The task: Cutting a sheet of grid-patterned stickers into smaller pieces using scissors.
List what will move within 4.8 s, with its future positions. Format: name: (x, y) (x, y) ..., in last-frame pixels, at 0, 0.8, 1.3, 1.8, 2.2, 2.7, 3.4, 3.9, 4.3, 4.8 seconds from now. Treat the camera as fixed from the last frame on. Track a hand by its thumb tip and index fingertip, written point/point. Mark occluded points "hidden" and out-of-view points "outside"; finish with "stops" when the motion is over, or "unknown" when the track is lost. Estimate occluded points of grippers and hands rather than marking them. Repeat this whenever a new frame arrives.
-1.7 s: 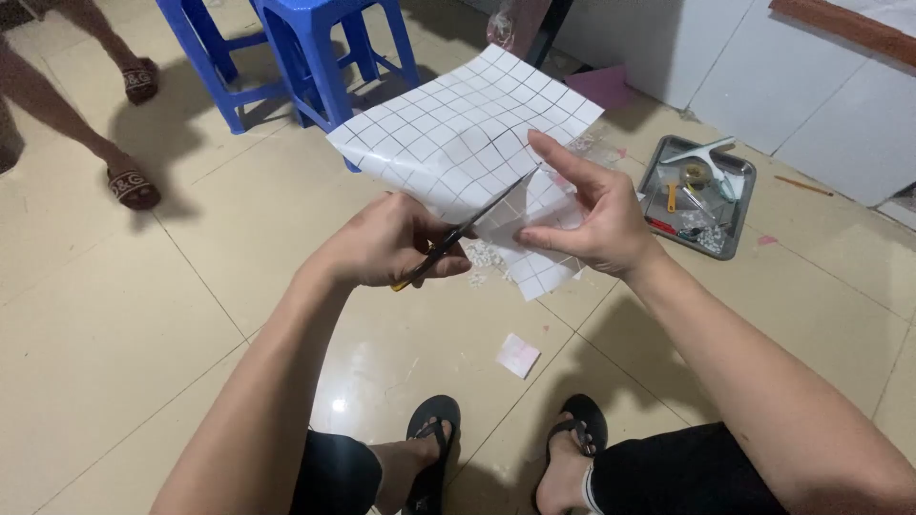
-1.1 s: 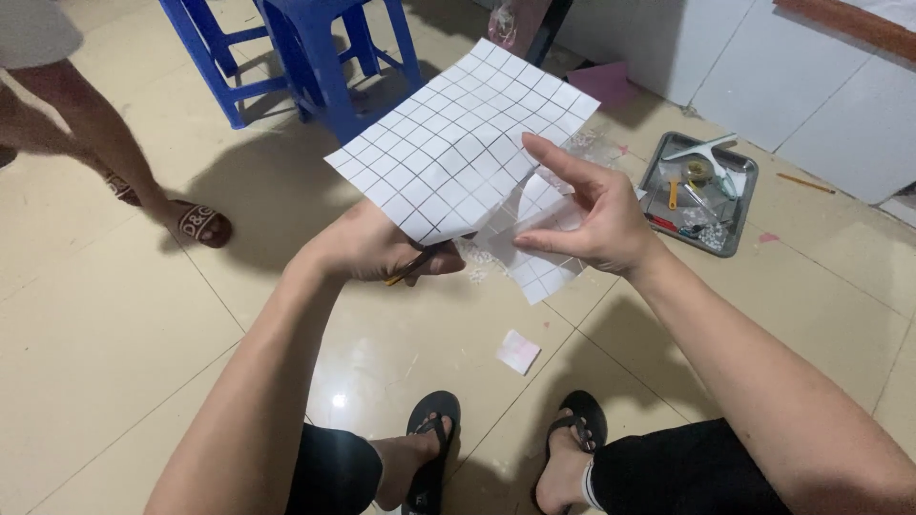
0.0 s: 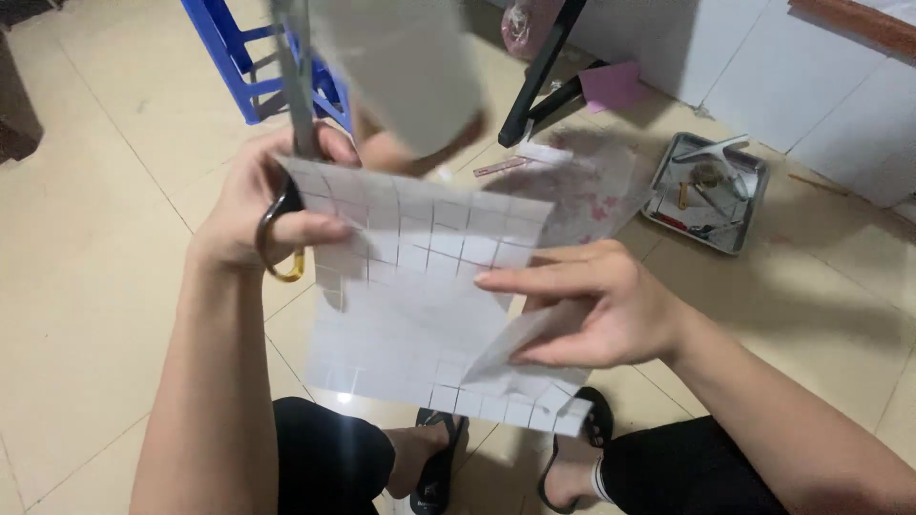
scissors with black and amber handles: (301, 143) (388, 190) (404, 178) (339, 146) (372, 150) (422, 172) (449, 179) (454, 182) (442, 173) (429, 171)
large grid-patterned sticker sheet: (422, 300) (445, 302) (476, 268) (449, 217) (467, 240) (502, 266) (525, 266) (531, 265) (521, 256) (517, 247)
stack of small grid sticker squares: (532, 338) (551, 259) (565, 261) (608, 263) (615, 213) (604, 212) (587, 221) (591, 220) (602, 260) (628, 221)
left hand: (345, 229)/(348, 174) (434, 243)/(423, 210) (462, 224)/(442, 183) (401, 173)/(384, 139) (427, 191)/(408, 161) (474, 213)/(459, 180) (493, 216)/(478, 184) (494, 219)/(480, 186) (483, 202)/(468, 174) (482, 188)/(456, 162)
right hand: (508, 362)/(486, 284) (534, 234)/(561, 221) (555, 255)/(559, 237) (598, 240)/(613, 231) (615, 181)/(617, 177) (607, 149)/(569, 125) (627, 145)/(539, 158) (622, 154)/(550, 162) (564, 236)/(549, 239) (548, 270)/(537, 250)

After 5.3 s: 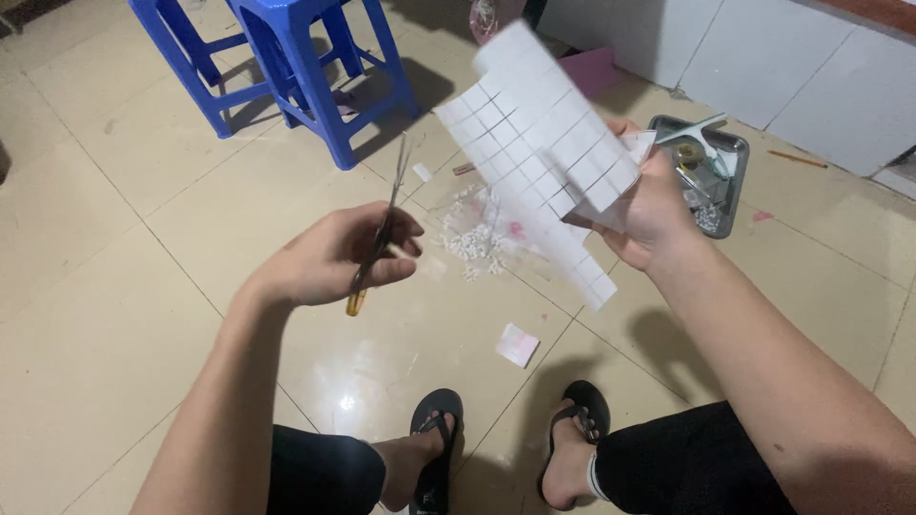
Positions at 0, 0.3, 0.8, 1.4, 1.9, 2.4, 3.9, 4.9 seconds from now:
scissors with black and amber handles: (384, 232) (455, 212) (457, 238) (411, 194) (484, 249) (475, 226) (477, 219) (471, 217)
large grid-patterned sticker sheet: (541, 143) (552, 126) (571, 300) (569, 237) (563, 212) (549, 228) (547, 225) (545, 232)
stack of small grid sticker squares: (627, 164) (579, 233) (660, 143) hidden hidden hidden hidden hidden
left hand: (422, 265)/(419, 238) (508, 223)/(479, 208) (465, 285)/(479, 258) (472, 213)/(431, 171) (526, 271)/(495, 244) (526, 264)/(490, 236) (511, 254)/(482, 197) (509, 250)/(483, 205)
right hand: (581, 145)/(588, 133) (543, 176)/(552, 171) (602, 175)/(629, 113) (564, 204)/(575, 168) (581, 178)/(593, 142) (558, 196)/(564, 155) (553, 196)/(565, 154) (552, 201)/(558, 160)

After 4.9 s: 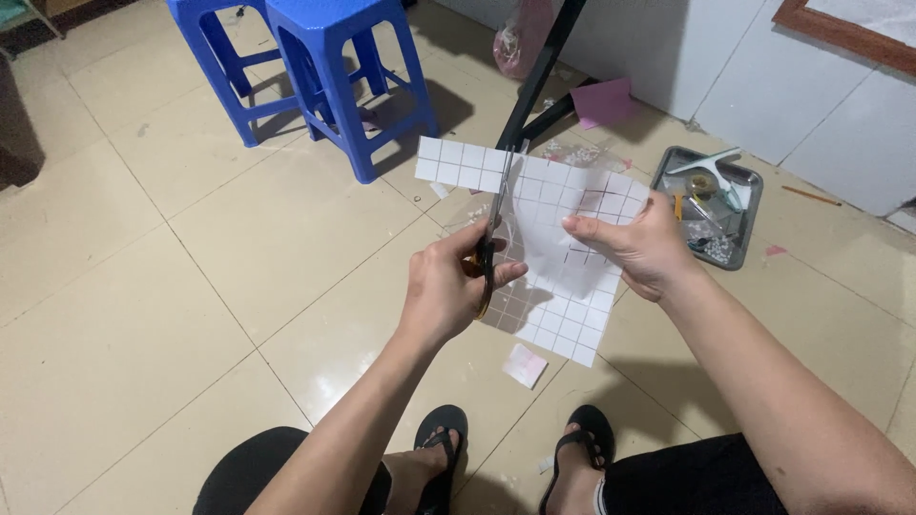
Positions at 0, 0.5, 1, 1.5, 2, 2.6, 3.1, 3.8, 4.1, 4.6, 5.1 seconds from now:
scissors with black and amber handles: (490, 236) (490, 236) (488, 235) (487, 235) (451, 221) (424, 212) (440, 211) (485, 218) (481, 224) (409, 200) (396, 192)
large grid-patterned sticker sheet: (560, 255) (561, 241) (560, 233) (561, 233) (558, 267) (516, 228) (544, 187) (550, 216) (560, 201) (490, 156) (468, 173)
narrow grid sticker strip: hidden (470, 167) (453, 170) (453, 170) (468, 269) (485, 380) stops
left hand: (525, 270)/(502, 225) (529, 269)/(490, 233) (523, 270)/(486, 239) (524, 268)/(486, 240) (496, 227)/(456, 212) (467, 197)/(429, 182) (476, 196)/(450, 193) (518, 240)/(498, 210) (515, 242)/(492, 209) (453, 205)/(416, 182) (436, 193)/(408, 180)
right hand: (568, 225)/(576, 186) (561, 231)/(570, 192) (563, 224)/(573, 188) (563, 223)/(573, 187) (571, 234)/(579, 197) (550, 281)/(547, 244) (554, 248)/(560, 219) (569, 249)/(567, 214) (562, 248)/(566, 208) (640, 191)/(592, 192) (644, 188)/(578, 194)

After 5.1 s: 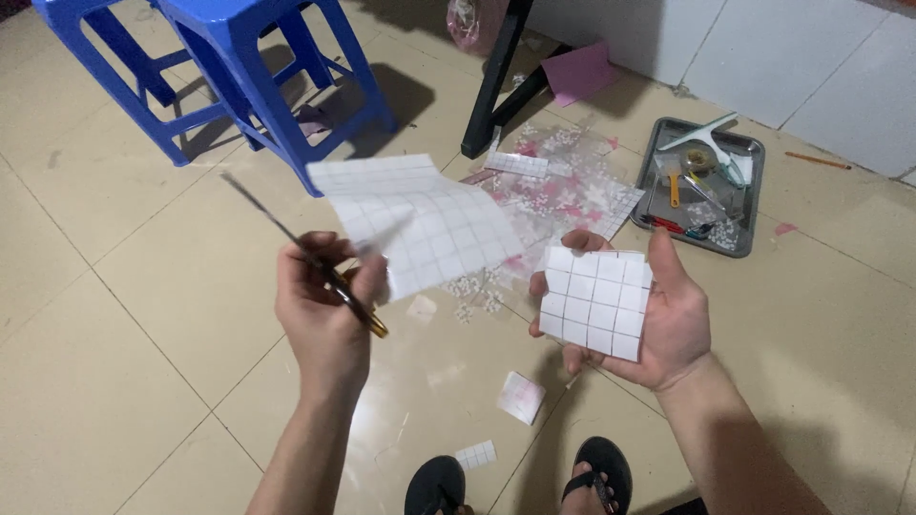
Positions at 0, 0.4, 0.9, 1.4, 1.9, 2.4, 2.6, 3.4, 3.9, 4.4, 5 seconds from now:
scissors with black and amber handles: (321, 266) (389, 280) (391, 283) (402, 280) (411, 283) (499, 367) (499, 361) (513, 350) stops
large grid-patterned sticker sheet: (418, 225) (450, 214) (511, 244) (528, 225) (542, 233) (607, 236) (606, 221) (613, 185) (616, 182) stops
stack of small grid sticker squares: (595, 302) (597, 290) (606, 302) (608, 283) (613, 280) (610, 286) (619, 285) (667, 276) stops
left hand: (377, 259)/(336, 246) (429, 292)/(405, 276) (452, 295)/(412, 265) (456, 291)/(421, 259) (460, 303)/(434, 262) (529, 410)/(514, 368) (532, 394)/(517, 366) (537, 411)/(531, 356) (534, 404)/(532, 354) stops
right hand: (661, 235)/(569, 242) (665, 220)/(573, 239) (608, 238)/(555, 236) (552, 291)/(556, 244) (548, 301)/(552, 252) (606, 256)/(617, 233) (592, 259)/(602, 237) (588, 259)/(607, 223) stops

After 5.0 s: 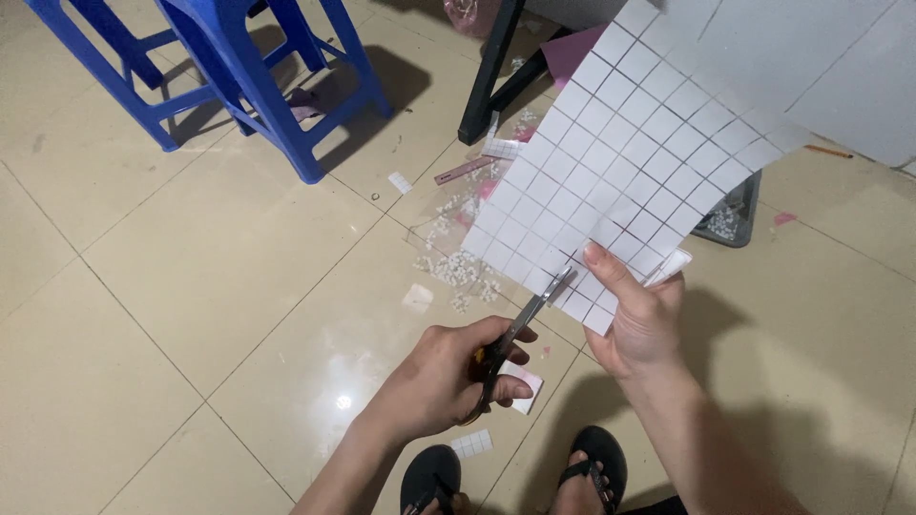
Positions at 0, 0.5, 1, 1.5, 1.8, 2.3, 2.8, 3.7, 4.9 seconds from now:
large grid-patterned sticker sheet: (625, 169) (607, 177) (614, 184) (594, 181) (593, 187) (586, 189) (577, 193) (566, 204) (565, 204)
stack of small grid sticker squares: (668, 269) (662, 275) (675, 283) (663, 269) (664, 270) (658, 275) (653, 277) (644, 283) (644, 282)
left hand: (529, 391)/(528, 347) (520, 399)/(520, 351) (524, 399)/(529, 353) (511, 398)/(516, 335) (512, 398)/(517, 339) (513, 398)/(514, 341) (515, 394)/(481, 371) (516, 391)/(505, 363) (519, 394)/(507, 362)
right hand: (588, 248)/(615, 206) (580, 259)/(607, 218) (594, 264)/(621, 217) (582, 252)/(616, 209) (584, 256)/(616, 211) (577, 261)/(604, 217) (569, 265)/(595, 224) (563, 274)/(584, 230) (565, 275)/(586, 233)

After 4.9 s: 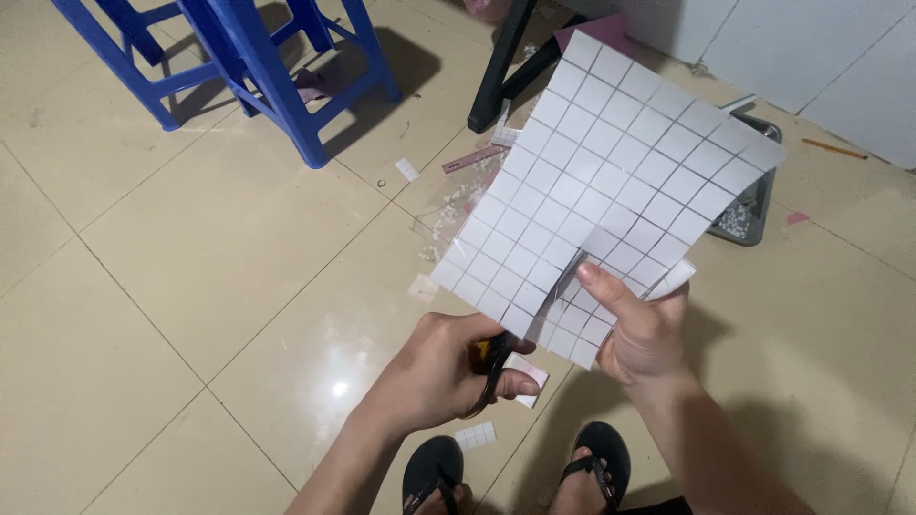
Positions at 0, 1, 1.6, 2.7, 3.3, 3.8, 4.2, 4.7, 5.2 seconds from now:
scissors with black and amber handles: (515, 336) (412, 278) (415, 297) (508, 350) (540, 349) (543, 349) (542, 346) stops
large grid-patterned sticker sheet: (591, 196) (504, 241) (499, 229) (567, 197) (539, 227) (542, 227) stops
stack of small grid sticker squares: (673, 279) (636, 252) (578, 297) (640, 265) (636, 272) (650, 281) stops
left hand: (540, 390)/(525, 357) (465, 278)/(452, 281) (469, 282)/(441, 298) (546, 362)/(522, 351) (576, 402)/(551, 371) (582, 396)/(555, 359) (580, 390)/(555, 356) stops
right hand: (589, 269)/(611, 226) (604, 235)/(591, 210) (579, 273)/(530, 253) (591, 246)/(607, 217) (583, 262)/(597, 211) (591, 269)/(604, 228) (589, 270)/(604, 219) (589, 270)/(606, 221) (591, 268)/(611, 214)

